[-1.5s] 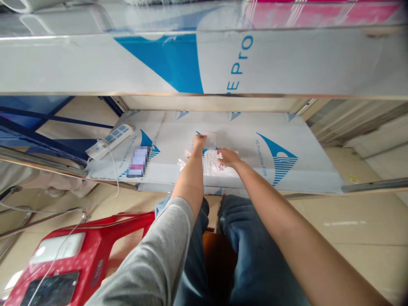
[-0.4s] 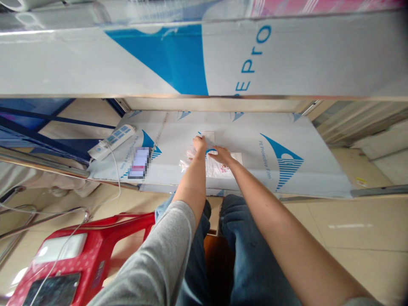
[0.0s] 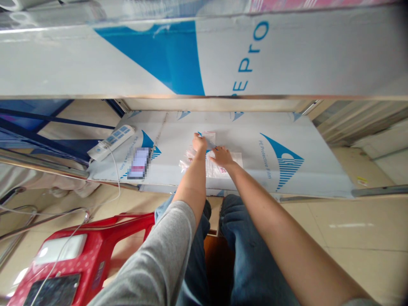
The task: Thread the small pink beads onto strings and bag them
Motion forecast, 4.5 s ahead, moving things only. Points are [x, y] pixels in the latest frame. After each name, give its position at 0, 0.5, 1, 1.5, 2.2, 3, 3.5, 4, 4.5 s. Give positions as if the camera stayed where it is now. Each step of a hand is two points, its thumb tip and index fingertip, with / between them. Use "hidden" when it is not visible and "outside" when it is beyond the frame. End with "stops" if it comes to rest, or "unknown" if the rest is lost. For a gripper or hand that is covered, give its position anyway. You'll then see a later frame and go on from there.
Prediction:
small clear zip bag: hidden hidden hidden hidden hidden [192, 157] [192, 158] [192, 156] [208, 153]
left hand: [203, 137]/[200, 135] [205, 137]/[205, 135] [211, 147]/[216, 140] [211, 143]/[214, 138] [189, 154]/[189, 152] [189, 159]/[185, 156] [193, 161]/[186, 161] [186, 160]/[187, 160] [203, 149]/[206, 152]
right hand: [210, 157]/[212, 152] [209, 157]/[210, 152] [208, 158]/[210, 150] [220, 153]/[219, 148] [233, 167]/[230, 163] [231, 161]/[227, 158] [223, 160]/[220, 159] [223, 162]/[221, 160] [224, 146]/[220, 150]

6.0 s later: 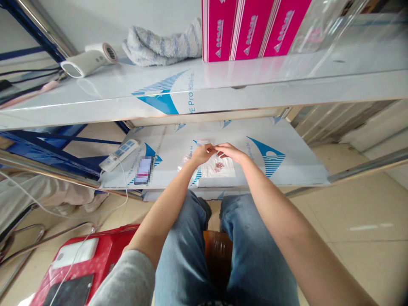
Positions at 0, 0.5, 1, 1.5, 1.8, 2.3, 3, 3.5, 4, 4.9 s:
small clear zip bag: [214, 151] [214, 152] [213, 151] [206, 145] [212, 143] [208, 141] [209, 141] [210, 140] [212, 139] [214, 139]
left hand: [215, 151]/[215, 152] [214, 151]/[213, 153] [208, 151]/[206, 149] [200, 139]/[202, 143] [204, 142]/[207, 145] [204, 138]/[206, 141] [203, 131]/[207, 135] [203, 128]/[206, 131] [209, 130]/[209, 128] [213, 131]/[215, 129]
right hand: [214, 148]/[212, 151] [216, 152]/[215, 155] [215, 151]/[215, 150] [211, 141]/[210, 145] [219, 140]/[218, 141] [215, 137]/[214, 139] [218, 131]/[210, 135] [224, 126]/[214, 129] stops

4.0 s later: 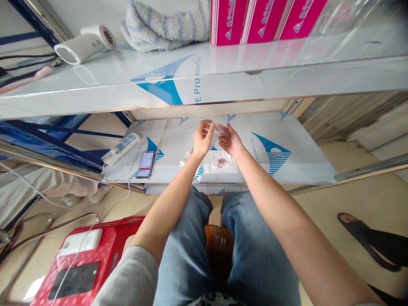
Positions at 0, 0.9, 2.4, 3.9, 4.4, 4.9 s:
small clear zip bag: [208, 138] [208, 138] [208, 138] [208, 138] [206, 141] [197, 138]
small clear zip bag: [216, 133] [218, 134] [208, 141] hidden [206, 142] [197, 139]
left hand: [214, 123]/[213, 122] [217, 125]/[219, 124] [200, 136]/[200, 131] unknown
right hand: [227, 121]/[218, 125] [229, 120]/[219, 125] [218, 143]/[224, 147] [220, 161]/[221, 162] [206, 171]/[204, 170] [213, 176]/[207, 174]

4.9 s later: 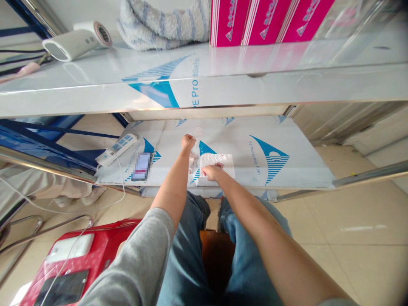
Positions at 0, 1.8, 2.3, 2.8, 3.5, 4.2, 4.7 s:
small clear zip bag: [195, 141] [210, 135] [211, 128] [200, 131] [184, 149] [171, 164] [171, 164]
small clear zip bag: [195, 141] [210, 135] [211, 128] [200, 131] [184, 149] [171, 164] [171, 164]
small clear zip bag: hidden hidden hidden hidden [184, 169] [185, 166] [198, 148]
stack of clear zip bags: [193, 165] [193, 165] [193, 165] [193, 165] [193, 165] [193, 165] [186, 158]
left hand: [195, 142]/[193, 139] [213, 140]/[213, 139] [216, 132]/[213, 130] [204, 134]/[203, 131] unknown
right hand: [211, 179]/[204, 177] [212, 138]/[210, 139] unknown

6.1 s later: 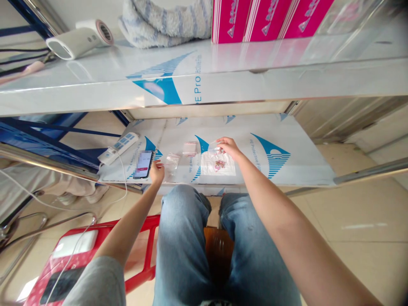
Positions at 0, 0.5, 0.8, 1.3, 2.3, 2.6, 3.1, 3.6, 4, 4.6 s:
stack of clear zip bags: [189, 150] [189, 150] [191, 149] [193, 159] [192, 163] [192, 163] hidden hidden hidden hidden
left hand: [163, 166]/[161, 160] [168, 157]/[166, 151] [194, 148]/[193, 141] [200, 160]/[198, 155] [177, 161]/[168, 154] [203, 138]/[203, 145] [213, 138]/[215, 138] [218, 141]/[215, 144] [216, 143]/[214, 146] [218, 146]/[215, 146]
right hand: [218, 146]/[216, 143] [218, 147]/[216, 144] [218, 148]/[216, 144] [216, 147]/[214, 144] [216, 147]/[213, 144] [213, 147]/[207, 139] [215, 133]/[215, 141] [216, 139]/[216, 145] [216, 145]/[216, 147] [220, 147]/[220, 151]

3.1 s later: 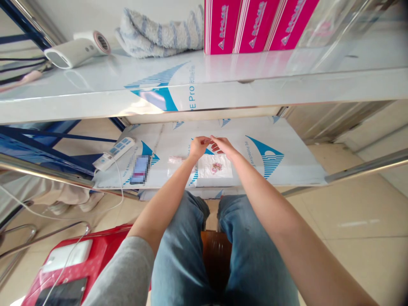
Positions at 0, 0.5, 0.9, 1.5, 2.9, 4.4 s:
small clear zip bag: [210, 145] [211, 148] [212, 150] [214, 150] [211, 136] [217, 134]
left hand: [210, 141]/[211, 141] [214, 144]/[211, 147] [212, 146]/[211, 149] [215, 148]/[211, 149] [202, 135]/[203, 136] [213, 127]/[208, 118]
right hand: [211, 136]/[211, 143] [212, 142]/[212, 148] [213, 148]/[213, 149] [216, 149]/[216, 153] [218, 132]/[219, 131] [223, 123]/[212, 128]

